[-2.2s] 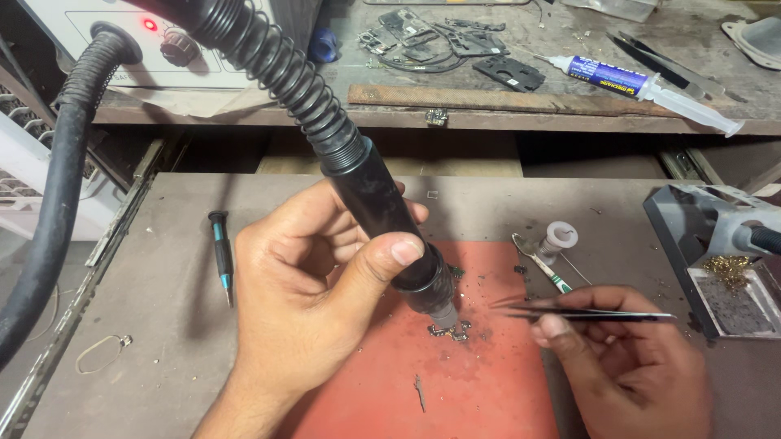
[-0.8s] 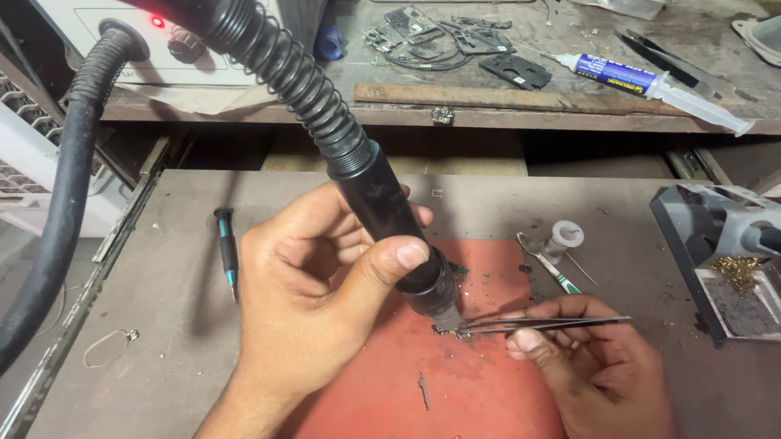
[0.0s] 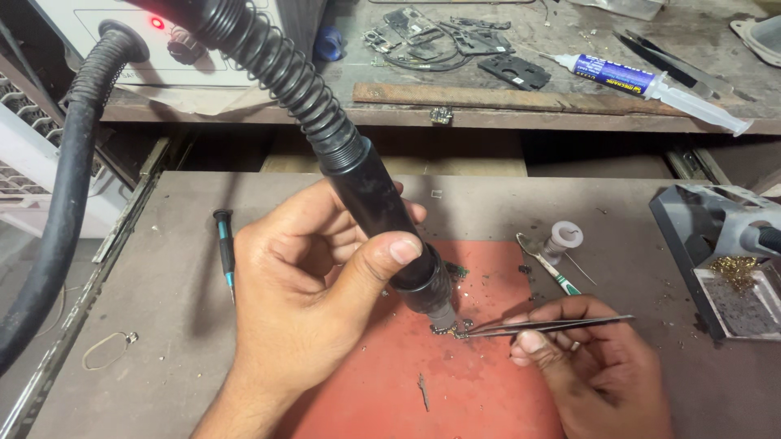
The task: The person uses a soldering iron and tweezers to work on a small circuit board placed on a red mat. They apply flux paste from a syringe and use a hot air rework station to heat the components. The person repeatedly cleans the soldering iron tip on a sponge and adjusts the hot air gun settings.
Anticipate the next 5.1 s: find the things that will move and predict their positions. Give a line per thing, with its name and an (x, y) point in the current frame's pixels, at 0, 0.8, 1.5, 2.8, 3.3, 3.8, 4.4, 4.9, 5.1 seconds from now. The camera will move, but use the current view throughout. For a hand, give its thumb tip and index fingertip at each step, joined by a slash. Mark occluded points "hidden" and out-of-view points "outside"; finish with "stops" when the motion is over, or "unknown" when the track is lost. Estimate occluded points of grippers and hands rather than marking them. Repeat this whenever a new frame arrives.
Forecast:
black hot air gun handpiece: (378, 207) (385, 213) (382, 232) (491, 216) (430, 154) (310, 41) outside outside outside
curved metal tweezers: (545, 326) (551, 321) (520, 315) (567, 230) (549, 156) (513, 43) outside (398, 1) (402, 6)
left hand: (411, 240)/(402, 206) (418, 243)/(406, 195) (416, 257)/(343, 213) (431, 325)/(348, 205) (405, 274)/(378, 163) (308, 145)/(289, 68) (48, 17)/outside outside (22, 9)/outside
right hand: (529, 338)/(534, 321) (534, 333)/(540, 316) (541, 322)/(501, 294) (561, 256)/(526, 226) (542, 182)/(512, 147) (515, 57)/(485, 31) outside outside/(387, 11) outside/(394, 17)

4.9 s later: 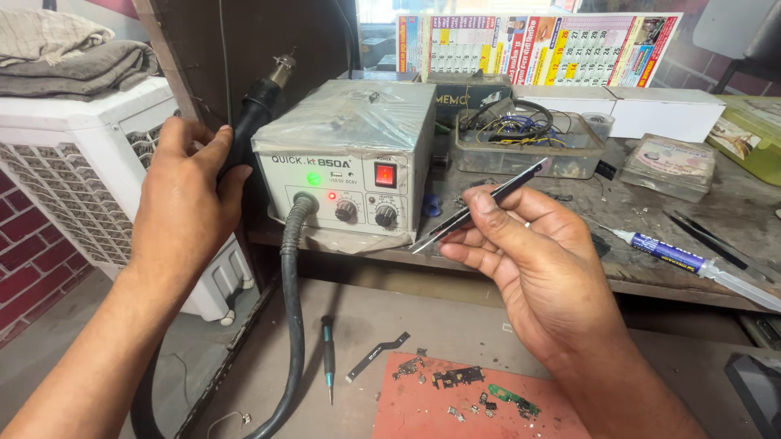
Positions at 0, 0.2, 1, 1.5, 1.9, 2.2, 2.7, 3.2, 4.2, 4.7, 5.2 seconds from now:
black hot air gun handpiece: (245, 132) (248, 131) (234, 153) (234, 153) (234, 153) (234, 153) (234, 153) (234, 153) hidden hidden hidden
curved metal tweezers: (481, 205) (483, 207) (500, 204) (493, 193) (491, 196) (491, 200) (534, 246) (630, 372) outside outside (762, 350)
left hand: (243, 174)/(229, 130) (244, 179)/(235, 138) (267, 208)/(236, 151) (365, 170)/(363, 136) (366, 167)/(365, 146) (371, 175)/(363, 145) (421, 227)/(420, 167) (609, 407)/(611, 344) outside outside outside
right hand: (488, 201)/(473, 208) (490, 202)/(477, 212) (506, 199)/(488, 205) (496, 191)/(483, 198) (495, 189)/(484, 198) (495, 196)/(482, 200) (543, 244)/(523, 233) (630, 387)/(620, 365) outside outside outside

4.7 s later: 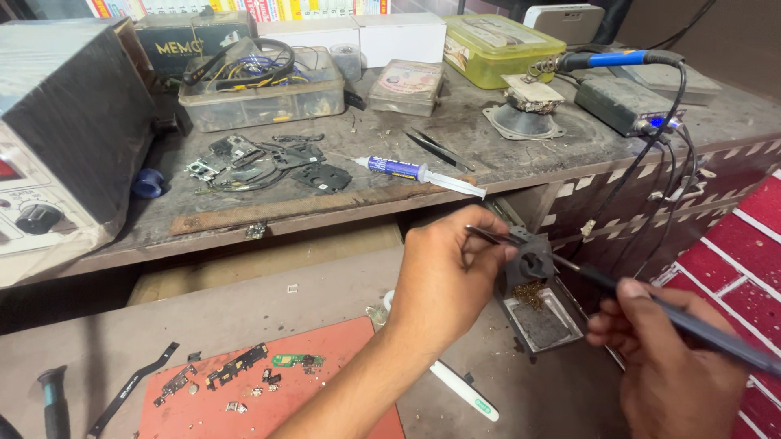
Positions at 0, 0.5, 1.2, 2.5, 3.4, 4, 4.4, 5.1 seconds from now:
curved metal tweezers: (494, 237) (463, 236) (519, 221) (500, 210) stops
dark blue-grey soldering iron: (671, 315) (655, 324) (637, 352) (611, 336) (614, 327) (627, 335) (613, 337) (618, 348)
left hand: (506, 247)/(506, 232) (482, 253)/(485, 232) (521, 235)/(524, 220) (507, 233)/(507, 218) stops
right hand: (635, 289)/(629, 290) (648, 306)/(622, 302) (574, 323)/(578, 304) (549, 307)/(554, 287) (552, 306)/(554, 287) (554, 308)/(554, 292) (553, 308)/(558, 292) (559, 314)/(565, 297)

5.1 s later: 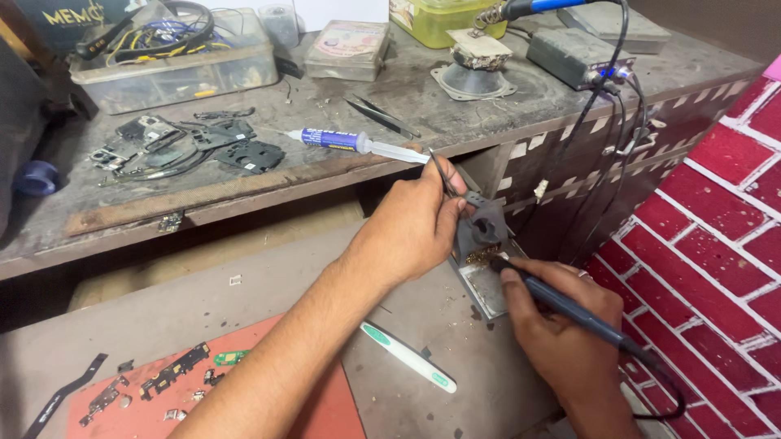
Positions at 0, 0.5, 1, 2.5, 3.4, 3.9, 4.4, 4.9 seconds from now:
curved metal tweezers: (444, 177) (443, 179) (435, 171) (189, 427) (181, 427) (178, 423) stops
dark blue-grey soldering iron: (564, 304) (571, 299) (627, 321) (403, 407) (385, 415) (376, 411) (372, 408) (368, 411)
left hand: (456, 201)/(455, 187) (452, 203)/(453, 186) (450, 191)/(443, 179) (225, 431)/(213, 423) (217, 431)/(206, 423) (216, 425)/(211, 415) (211, 427)/(206, 415) (210, 427)/(206, 414)
right hand: (510, 274)/(516, 257) (512, 268)/(515, 252) (603, 292)/(570, 284) (340, 430)/(331, 402) outside/(314, 408) outside/(306, 407) (310, 435)/(303, 407) (310, 438)/(301, 409)

